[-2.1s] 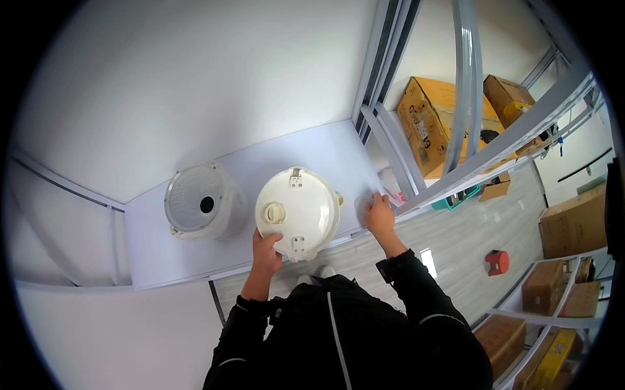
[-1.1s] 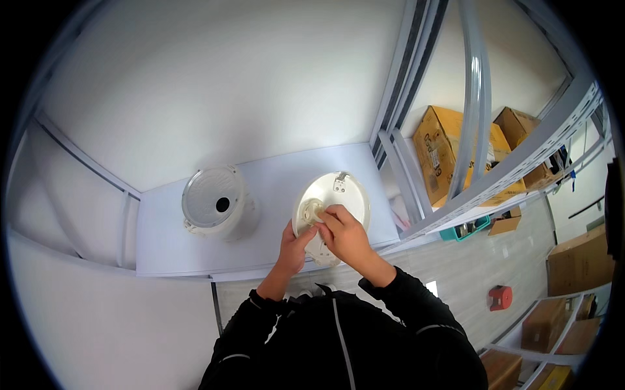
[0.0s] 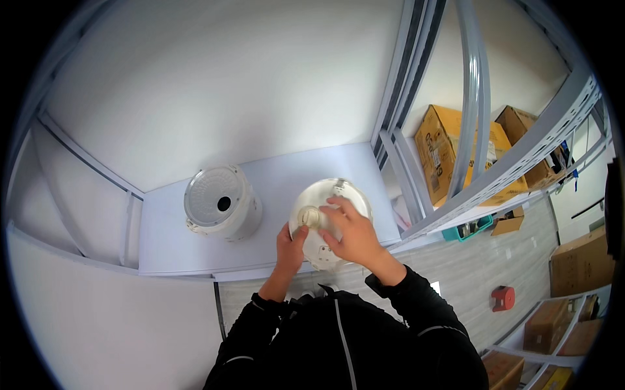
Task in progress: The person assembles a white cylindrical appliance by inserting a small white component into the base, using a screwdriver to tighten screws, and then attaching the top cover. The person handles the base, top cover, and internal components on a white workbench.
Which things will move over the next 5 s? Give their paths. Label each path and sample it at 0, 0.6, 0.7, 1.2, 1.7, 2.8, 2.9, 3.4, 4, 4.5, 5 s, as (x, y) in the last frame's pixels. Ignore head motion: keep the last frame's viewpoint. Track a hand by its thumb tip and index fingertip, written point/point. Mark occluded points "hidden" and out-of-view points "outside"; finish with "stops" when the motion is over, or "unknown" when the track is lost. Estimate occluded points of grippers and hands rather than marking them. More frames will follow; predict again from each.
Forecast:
round white appliance lid with handle: (330, 221) (305, 224) (303, 225) (304, 221) (296, 223) (335, 224) (335, 224) (338, 223) (336, 222) (335, 219) (335, 217)
small cream plastic valve cap: hidden (349, 219) (346, 219) (348, 219) (348, 216) (353, 211) (350, 213) (339, 218) (336, 219) (330, 215) (332, 213)
left hand: (304, 226)/(305, 218) (288, 233)/(281, 222) (286, 234)/(279, 224) (286, 232)/(279, 221) (278, 235)/(271, 226) (313, 232)/(310, 219) (314, 232)/(312, 220) (316, 233)/(313, 221) (315, 229)/(313, 219) (315, 226)/(312, 217) (315, 223)/(312, 214)
right hand: (327, 229)/(326, 209) (348, 230)/(355, 208) (346, 229)/(351, 210) (344, 227)/(349, 206) (345, 224)/(348, 207) (350, 225)/(357, 199) (346, 228)/(352, 200) (337, 234)/(337, 222) (333, 232)/(339, 208) (331, 230)/(336, 206) (331, 226)/(335, 203)

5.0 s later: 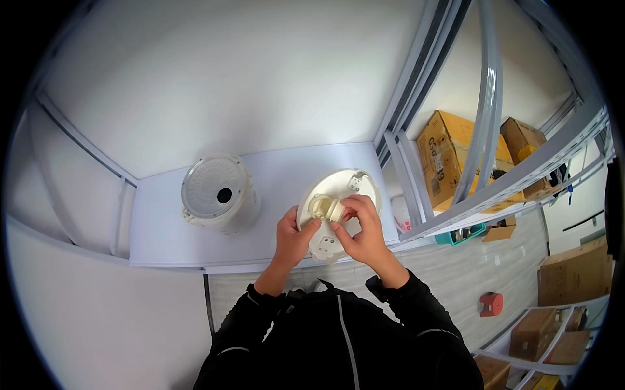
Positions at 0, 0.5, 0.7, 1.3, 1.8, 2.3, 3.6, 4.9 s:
round white appliance lid with handle: (339, 214) (334, 216) (334, 218) (325, 206) (325, 203) (323, 204) (315, 203) (314, 209)
small cream plastic valve cap: (336, 211) (339, 211) (338, 212) (325, 221) (317, 225) (311, 221) (307, 221) (283, 203)
left hand: (318, 220)/(315, 211) (312, 222)/(310, 212) (312, 223)/(310, 214) (305, 227)/(296, 213) (306, 233)/(292, 219) (301, 231)/(292, 215) (302, 233)/(287, 217) (281, 215)/(285, 199)
right hand: (335, 224)/(342, 201) (341, 224)/(346, 201) (340, 226)/(344, 202) (331, 227)/(331, 212) (323, 224)/(324, 214) (307, 238)/(319, 212) (300, 233)/(312, 214) (332, 227)/(336, 199)

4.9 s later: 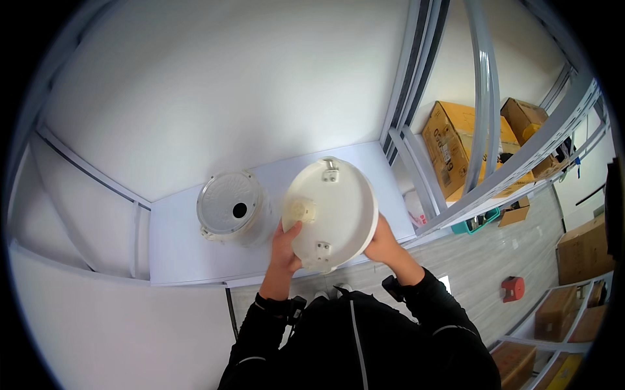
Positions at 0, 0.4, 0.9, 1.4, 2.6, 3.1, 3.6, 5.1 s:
round white appliance lid with handle: (330, 214) (335, 201) (322, 188) (299, 167) (204, 208) (209, 203) (210, 207) (217, 206)
small cream plastic valve cap: (299, 211) (310, 204) (307, 197) (287, 174) hidden hidden hidden hidden
left hand: (299, 223)/(301, 207) (309, 215)/(307, 204) (299, 216)/(292, 204) (228, 223)/(200, 210) (201, 224)/(196, 210) (195, 217)/(192, 203) (206, 226)/(191, 208) (204, 223)/(191, 206)
right hand: (349, 229)/(350, 201) (344, 231)/(344, 199) (337, 211)/(339, 184) (313, 189)/(320, 169) (223, 226)/(219, 207) (207, 220)/(202, 204) (211, 224)/(208, 205) (236, 209)/(237, 188)

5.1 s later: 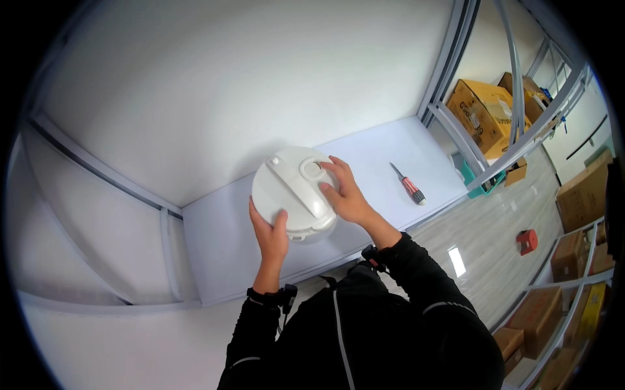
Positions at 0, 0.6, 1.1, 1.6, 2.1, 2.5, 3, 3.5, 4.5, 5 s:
round white appliance lid with handle: (296, 188) (298, 189) (297, 191) (312, 219) (295, 175) (298, 192) (300, 178) (296, 190) (293, 196) (292, 195)
left hand: (282, 211)/(255, 195) (286, 213)/(258, 198) (288, 215)/(255, 197) (278, 219)/(264, 185) (270, 205)/(253, 184) (264, 198)/(247, 180) (288, 211)/(262, 185) (290, 220)/(274, 206) (281, 217)/(248, 211) (278, 215)/(245, 209)
right hand: (324, 187)/(321, 164) (326, 187)/(334, 159) (328, 190)/(336, 158) (340, 186)/(340, 157) (333, 176)/(346, 152) (328, 179)/(339, 149) (336, 165)/(343, 156) (329, 186)/(338, 168) (319, 201)/(334, 176) (316, 200)/(327, 171)

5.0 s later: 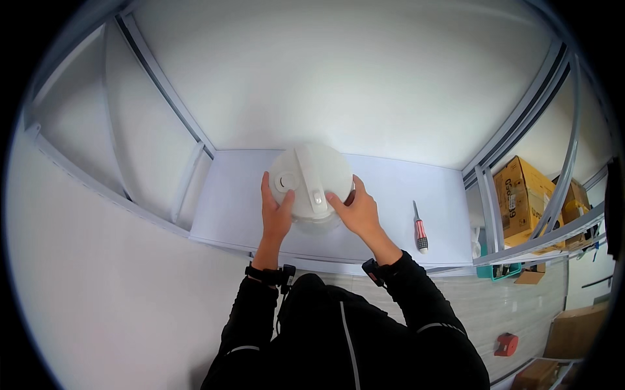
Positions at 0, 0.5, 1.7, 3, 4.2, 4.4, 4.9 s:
round white appliance lid with handle: (311, 181) (312, 181) (311, 178) (311, 181) (319, 193) stops
white cylindrical appliance base: (313, 223) (313, 223) (313, 223) (313, 223) (320, 235) stops
left hand: (290, 192)/(267, 174) (292, 197)/(267, 175) (287, 190)/(268, 169) (297, 198)/(268, 179) (290, 197)/(279, 175) (290, 194)/(280, 172) (285, 187)/(283, 177)
right hand: (328, 196)/(351, 176) (328, 199)/(353, 179) (326, 198)/(352, 180) (326, 201)/(353, 177) (346, 213)/(362, 209) (345, 212)/(360, 212) (336, 223)/(358, 220)

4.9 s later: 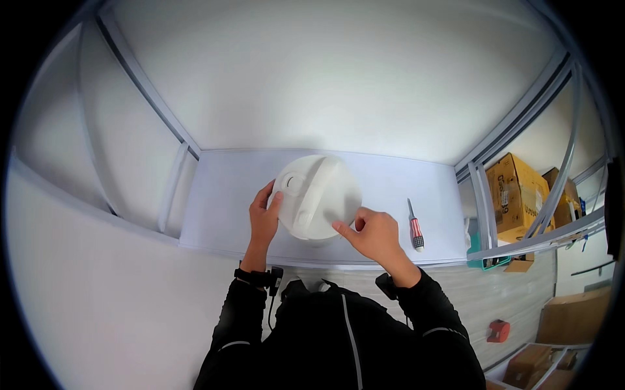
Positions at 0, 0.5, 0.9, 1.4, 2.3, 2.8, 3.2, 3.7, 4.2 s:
white cylindrical appliance base: (318, 237) (310, 239) (306, 243) (299, 237) (283, 223) (282, 220) (278, 222) stops
left hand: (279, 192)/(275, 181) (284, 178)/(288, 167) (279, 182)/(281, 176) (296, 238)/(279, 182) (289, 236)/(280, 181) stops
right hand: (335, 231)/(358, 227) (297, 222)/(301, 193) (288, 213)/(307, 196) (290, 212)/(308, 201) (297, 199)/(313, 194) (298, 199)/(316, 192) (290, 211)/(310, 200) stops

